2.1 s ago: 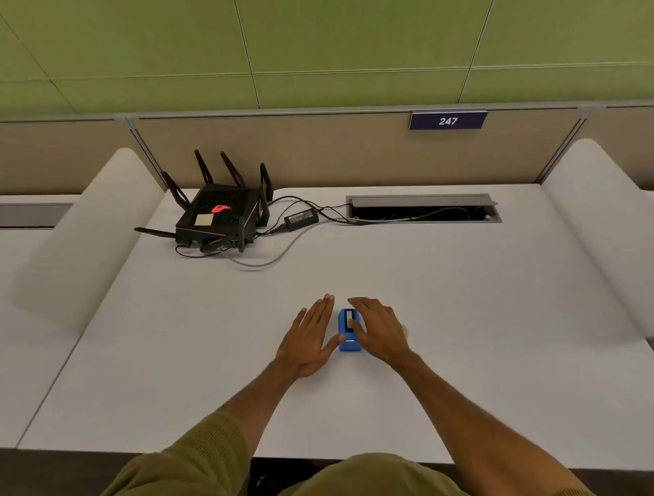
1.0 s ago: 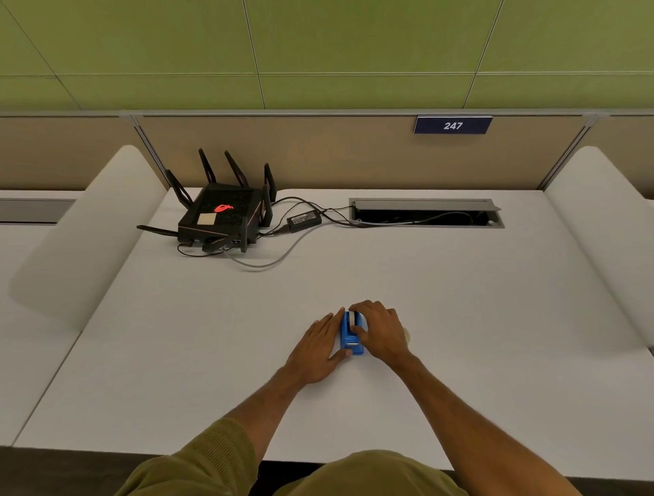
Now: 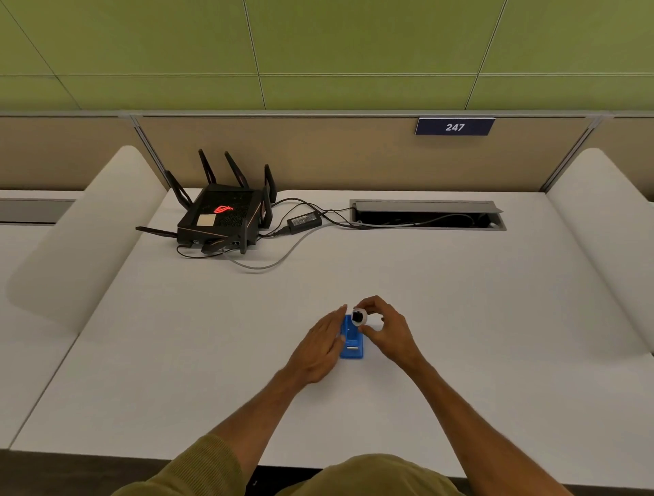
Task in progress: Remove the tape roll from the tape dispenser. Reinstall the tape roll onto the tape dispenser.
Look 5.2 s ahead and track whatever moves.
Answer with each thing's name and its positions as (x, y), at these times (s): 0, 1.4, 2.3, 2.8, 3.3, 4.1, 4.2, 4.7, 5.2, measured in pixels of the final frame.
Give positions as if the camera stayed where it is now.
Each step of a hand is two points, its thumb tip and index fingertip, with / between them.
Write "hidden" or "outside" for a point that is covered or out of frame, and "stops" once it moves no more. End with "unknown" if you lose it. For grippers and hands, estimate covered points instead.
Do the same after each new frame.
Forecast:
white tape roll: (360, 317) (355, 305) (361, 300) (358, 302) (360, 301) (311, 319) stops
black dispenser spindle: (358, 317) (355, 305) (361, 300) (357, 302) (358, 301) (365, 306) (363, 307) (365, 306) (359, 303)
left hand: (343, 335)/(342, 309) (352, 293)/(362, 301) (364, 297)/(354, 285) (364, 307)/(357, 296) (366, 305)/(359, 294) (315, 326)/(310, 310) (312, 326)/(308, 308) (309, 332)/(307, 304) (355, 306)/(355, 287)
right hand: (360, 327)/(361, 310) (356, 313)/(353, 293) (360, 305)/(363, 292) (366, 305)/(362, 295) (366, 307)/(367, 298) (368, 311)/(367, 304) (367, 312)/(365, 304) (368, 310)/(368, 302) (364, 308)/(361, 302)

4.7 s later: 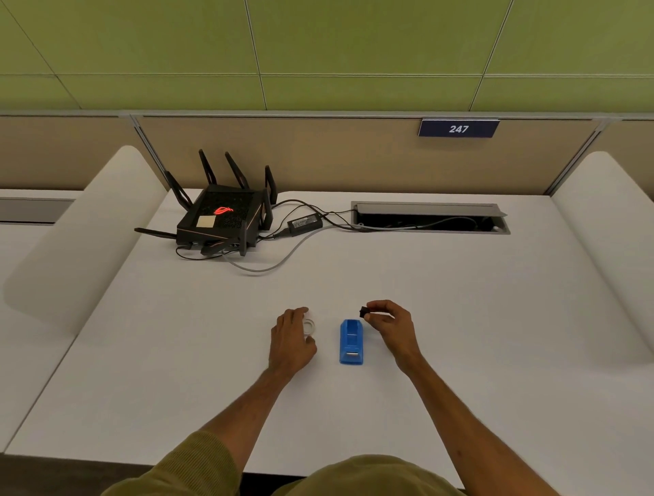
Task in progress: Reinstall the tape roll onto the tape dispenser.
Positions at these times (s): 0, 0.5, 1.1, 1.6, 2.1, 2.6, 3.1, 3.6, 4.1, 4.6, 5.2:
black dispenser spindle: (365, 311) (360, 308) (358, 310) (357, 311) (359, 306) (365, 303) (371, 309) (371, 309) (369, 309) (366, 312) (354, 323)
yellowish clear tape roll: hidden hidden (399, 346) (398, 340) (380, 316) (376, 310) (375, 311) (375, 311) (372, 312) (372, 313) (358, 322)
left hand: (308, 337)/(307, 309) (355, 311)/(355, 292) (356, 310)/(360, 308) (355, 312)/(356, 304) (356, 305)/(355, 297) (362, 302)/(362, 295) (365, 309)/(365, 303) (367, 308)/(367, 303) (369, 309)/(366, 305) (364, 309)/(365, 305) (355, 357)/(347, 309)
right hand: (368, 315)/(369, 307) (364, 313)/(361, 307) (395, 332)/(399, 321) (394, 350)/(395, 330) (377, 331)/(379, 307) (370, 322)/(376, 301) (368, 320)/(376, 303) (368, 322)/(376, 304) (368, 323)/(372, 305) (365, 324)/(368, 305) (354, 331)/(359, 311)

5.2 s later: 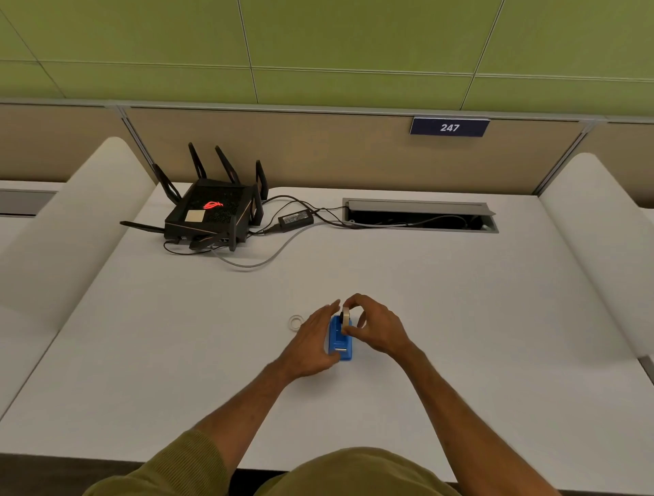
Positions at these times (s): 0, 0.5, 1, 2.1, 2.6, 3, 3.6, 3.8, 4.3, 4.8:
left hand: (343, 353)/(336, 305) (345, 350)/(331, 307) (345, 352)/(331, 309) (337, 348)/(331, 310) (344, 330)/(339, 314) stops

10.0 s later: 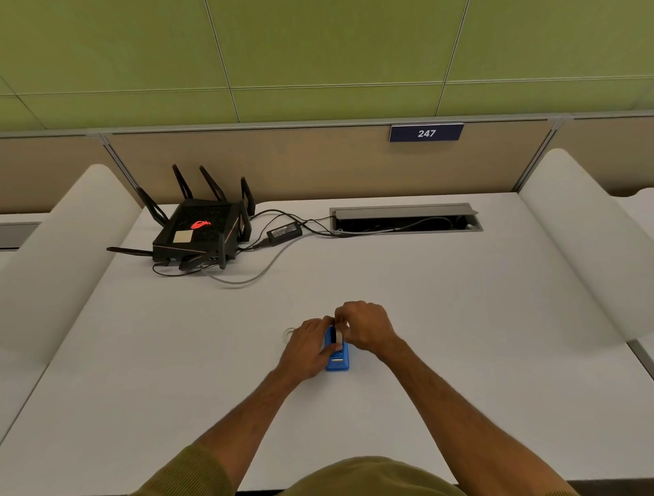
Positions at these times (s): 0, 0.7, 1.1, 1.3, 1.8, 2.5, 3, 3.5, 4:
right hand: (341, 319)/(339, 319) (339, 334)/(338, 323) stops

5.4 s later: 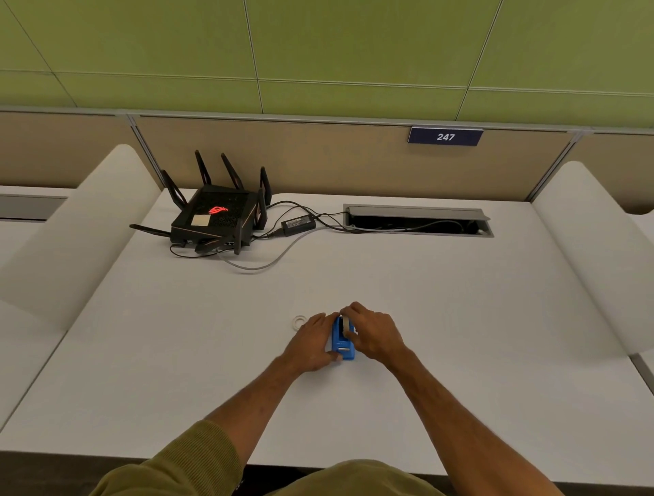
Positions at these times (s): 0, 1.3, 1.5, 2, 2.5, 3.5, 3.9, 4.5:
black dispenser spindle: (341, 326) (348, 312) (348, 315) (349, 322) (347, 322) (346, 325) hidden hidden
yellowish clear tape roll: (346, 325) (347, 310) (348, 311) (344, 321) stops
left hand: (345, 352)/(338, 316) (338, 312)/(335, 312) (347, 323)/(336, 306) (351, 365)/(334, 310) (344, 354)/(336, 313) (347, 332)/(343, 316) stops
right hand: (345, 329)/(343, 311) (345, 313)/(355, 310) (343, 318)/(351, 309) (342, 328)/(348, 313) (344, 325)/(345, 310) stops

